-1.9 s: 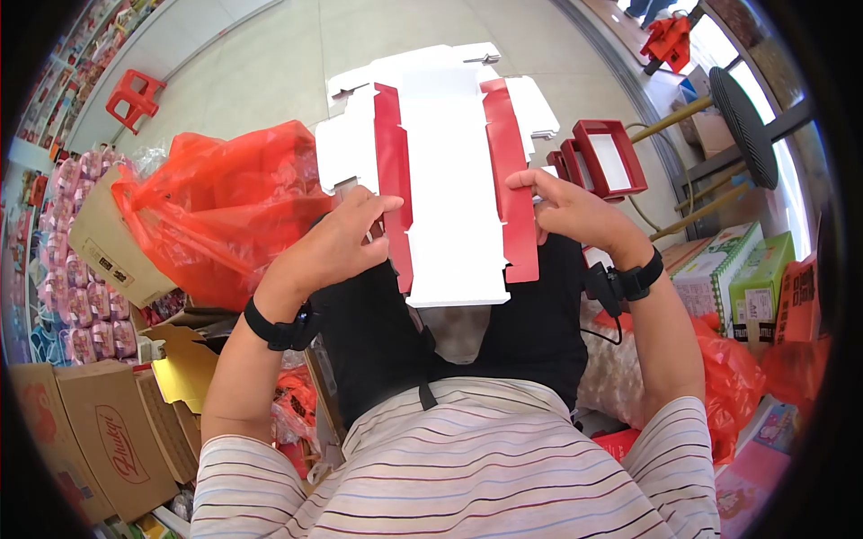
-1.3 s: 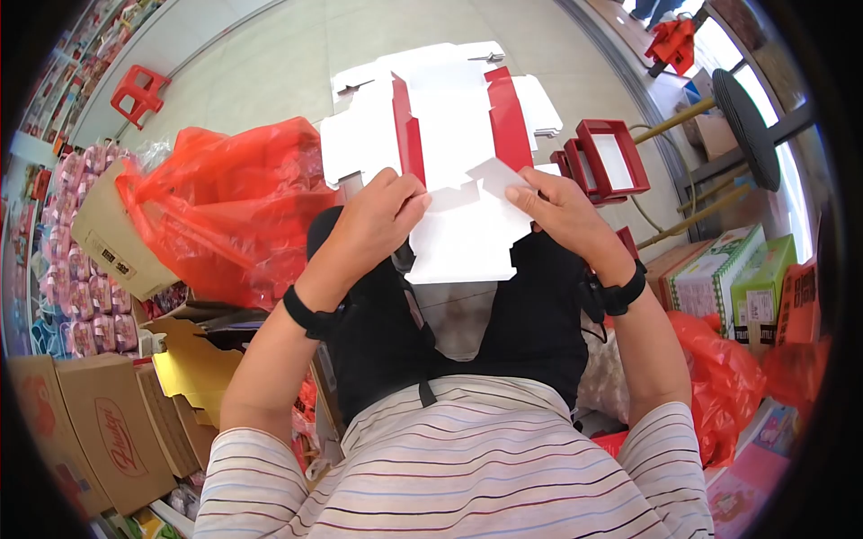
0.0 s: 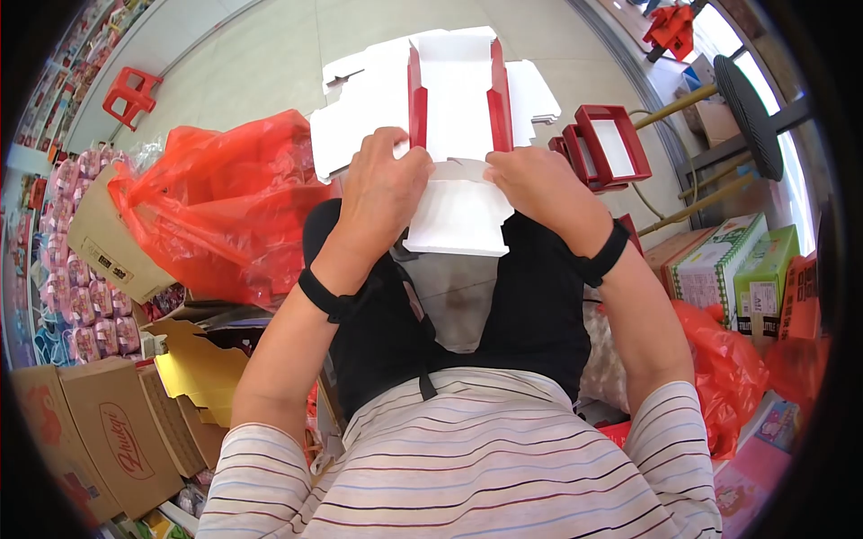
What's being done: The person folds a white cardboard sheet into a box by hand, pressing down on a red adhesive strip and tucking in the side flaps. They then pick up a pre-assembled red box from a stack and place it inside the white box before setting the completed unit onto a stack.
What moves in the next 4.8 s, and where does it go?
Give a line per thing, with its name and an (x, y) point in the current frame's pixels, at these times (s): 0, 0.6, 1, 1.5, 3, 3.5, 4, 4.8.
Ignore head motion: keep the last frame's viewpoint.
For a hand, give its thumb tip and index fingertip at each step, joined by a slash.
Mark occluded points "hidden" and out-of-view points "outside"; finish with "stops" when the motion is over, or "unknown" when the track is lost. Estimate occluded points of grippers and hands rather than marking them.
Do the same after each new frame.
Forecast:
red and white cardboard tray box: (458, 135) (456, 133) (453, 127) (455, 123) (462, 105) (462, 102) (458, 102) (454, 106)
left hand: (422, 166)/(425, 151) (440, 170)/(446, 161) (420, 169)/(426, 149) (402, 212)/(410, 183) (422, 171)/(444, 156) (438, 153)/(431, 109) (442, 181)/(441, 164) (436, 185)/(432, 170)
right hand: (488, 176)/(502, 175) (512, 184)/(496, 162) (501, 174)/(502, 171) (501, 171)/(502, 169) (501, 177)/(498, 165) (491, 152)/(510, 127) (492, 181)/(503, 161) (493, 184)/(499, 168)

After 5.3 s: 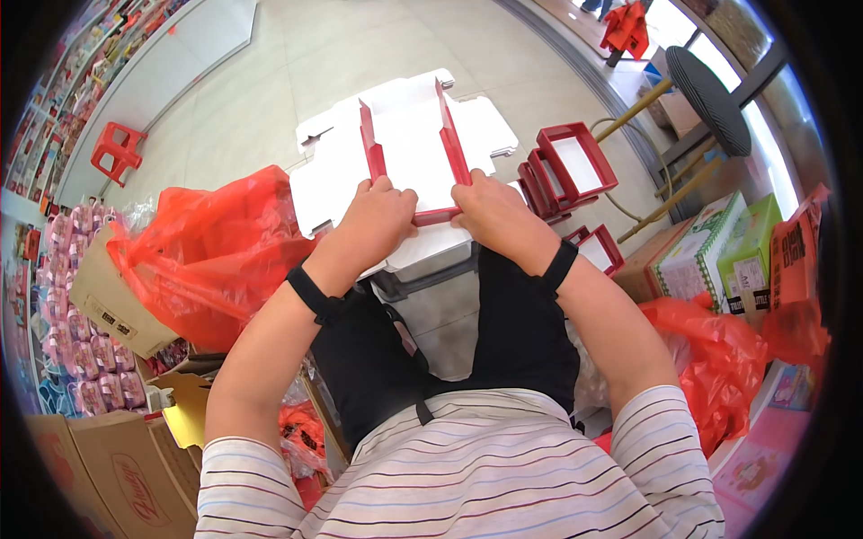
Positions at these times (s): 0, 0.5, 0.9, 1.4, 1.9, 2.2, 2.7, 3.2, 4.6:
red and white cardboard tray box: (411, 155) (420, 151) (395, 153) (412, 228) (402, 213) (399, 205) (409, 195) (415, 192) (417, 192)
left hand: (412, 229)/(403, 216) (431, 204)/(413, 193) (420, 202)/(423, 189) (343, 224)/(369, 196) (355, 263)/(366, 218) (360, 242)/(361, 223) (372, 211)/(379, 201) (396, 206)/(393, 204) (403, 216)/(412, 199)
right hand: (457, 223)/(465, 205) (439, 235)/(451, 218) (410, 299)/(395, 263) (485, 219)/(454, 192) (467, 239)/(451, 219) (451, 234)/(448, 220) (458, 225)/(460, 217) (448, 204)/(458, 204) (463, 215)/(451, 206)

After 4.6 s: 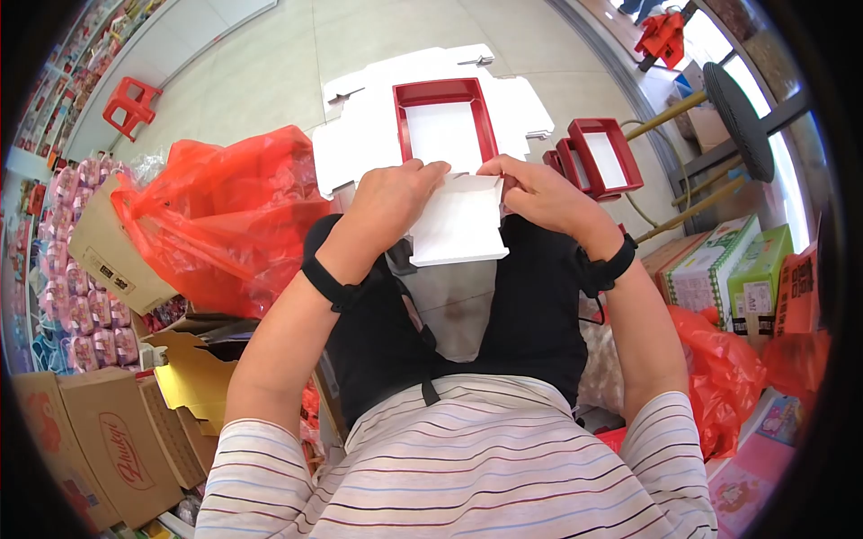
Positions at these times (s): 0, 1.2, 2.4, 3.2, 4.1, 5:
red and white cardboard tray box: (450, 162) (444, 147) (459, 137) (459, 131) (460, 125) (469, 129)
left hand: (433, 185)/(443, 168) (397, 229)/(406, 203) (428, 206)/(448, 184) (438, 182)/(417, 125) (434, 196)/(434, 183) (428, 205)/(438, 187)
right hand: (496, 191)/(484, 181) (486, 182)/(491, 181) (494, 200)/(489, 189) (479, 184)/(501, 134) (484, 189)/(478, 187) (471, 194)/(466, 194)

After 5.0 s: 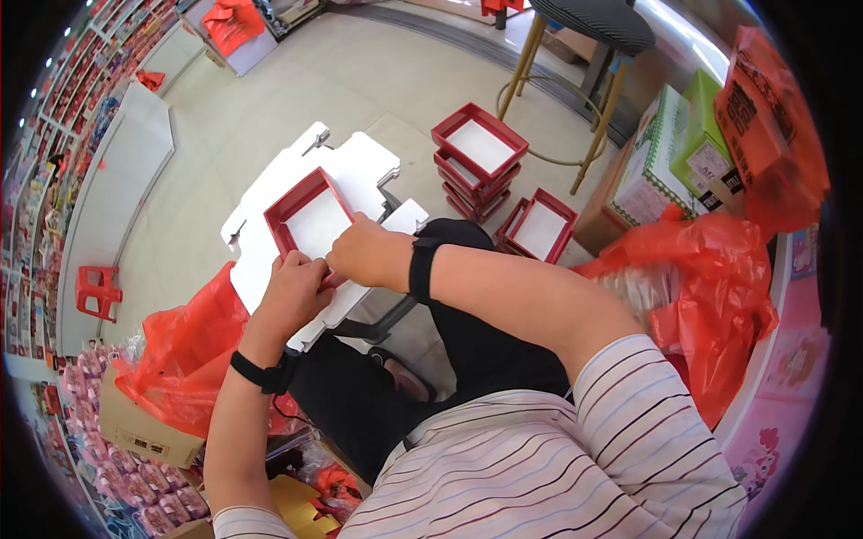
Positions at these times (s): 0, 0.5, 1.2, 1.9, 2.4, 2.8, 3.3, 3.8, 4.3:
red and white cardboard tray box: (313, 222) (344, 212) (495, 202) (538, 222) (544, 222) (487, 265) stops
flat white and red cardboard box blank: (353, 175) (353, 175) (353, 175) (353, 175) (353, 175) (353, 175) (305, 240) (303, 228) (307, 224)
left hand: (326, 294)/(327, 275) (330, 273)/(318, 244) (312, 281)/(297, 266) (311, 282)/(297, 266) (312, 281)/(298, 267) (335, 298)/(302, 271) (340, 321)/(307, 288) (297, 280)/(291, 284) (295, 268)/(293, 274)
right hand: (357, 265)/(354, 266) (379, 266)/(373, 263) (558, 248)/(549, 237) (573, 245)/(571, 247) (576, 243)/(570, 242) (514, 214)/(495, 202) (388, 280)/(354, 240) (347, 232)/(349, 221) (346, 225)/(352, 212)

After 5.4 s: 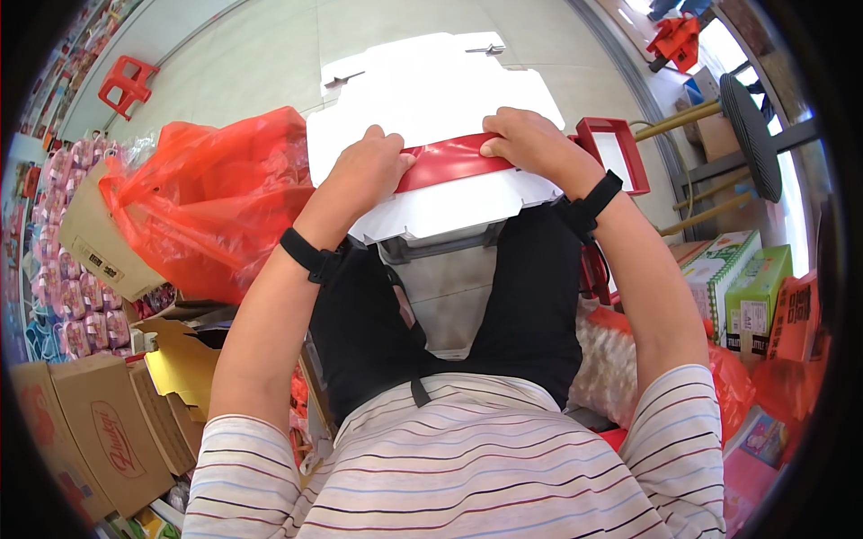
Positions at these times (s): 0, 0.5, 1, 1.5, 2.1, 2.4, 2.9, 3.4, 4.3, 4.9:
flat white and red cardboard box blank: (431, 117) (432, 117) (430, 115) (432, 111) (430, 99) (432, 100) (434, 99) (432, 93) (455, 168) (452, 144)
left hand: (409, 155)/(391, 159) (408, 156)/(389, 158) (419, 178)/(412, 156) (420, 174)/(412, 161) (409, 129)/(391, 118) (428, 169)/(447, 137) (411, 178)/(417, 147) (424, 147)/(426, 120) (386, 134)/(393, 135) (383, 202)/(404, 177)
right hand: (485, 148)/(495, 139) (483, 146)/(497, 139) (484, 147)/(498, 138) (488, 164)/(489, 143) (479, 121)/(480, 103) (459, 168)/(452, 137) (484, 163)/(485, 136) (500, 154)/(498, 128) (502, 256)/(482, 230) (484, 251)/(461, 217)

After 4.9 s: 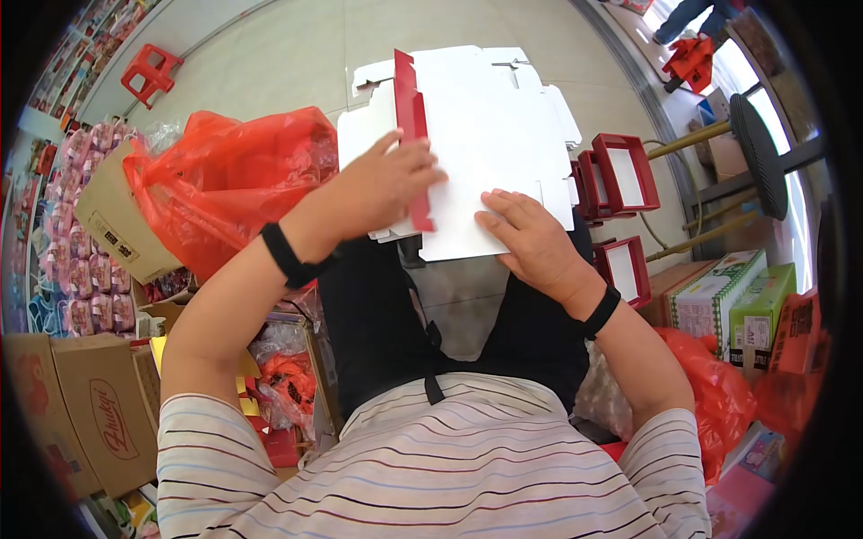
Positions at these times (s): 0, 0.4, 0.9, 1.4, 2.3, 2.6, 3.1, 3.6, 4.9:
flat white and red cardboard box blank: (475, 151) (466, 150) (457, 134) (462, 131) (461, 132) (462, 130) (460, 126) (463, 123) (469, 112)
left hand: (410, 199)/(432, 176) (418, 258)/(424, 221) (435, 224)/(415, 203) (440, 172)/(415, 180) (444, 180)/(417, 181) (445, 183)/(418, 180) (444, 205)/(444, 172) (441, 204)/(442, 179) (447, 195)/(452, 164)
right hand: (503, 251)/(484, 217) (506, 241)/(482, 217) (491, 214)/(494, 196) (491, 168)/(508, 168) (491, 176)/(508, 174) (491, 177)/(506, 172) (495, 199)/(502, 173) (498, 201)/(501, 178) (467, 206)/(471, 168)

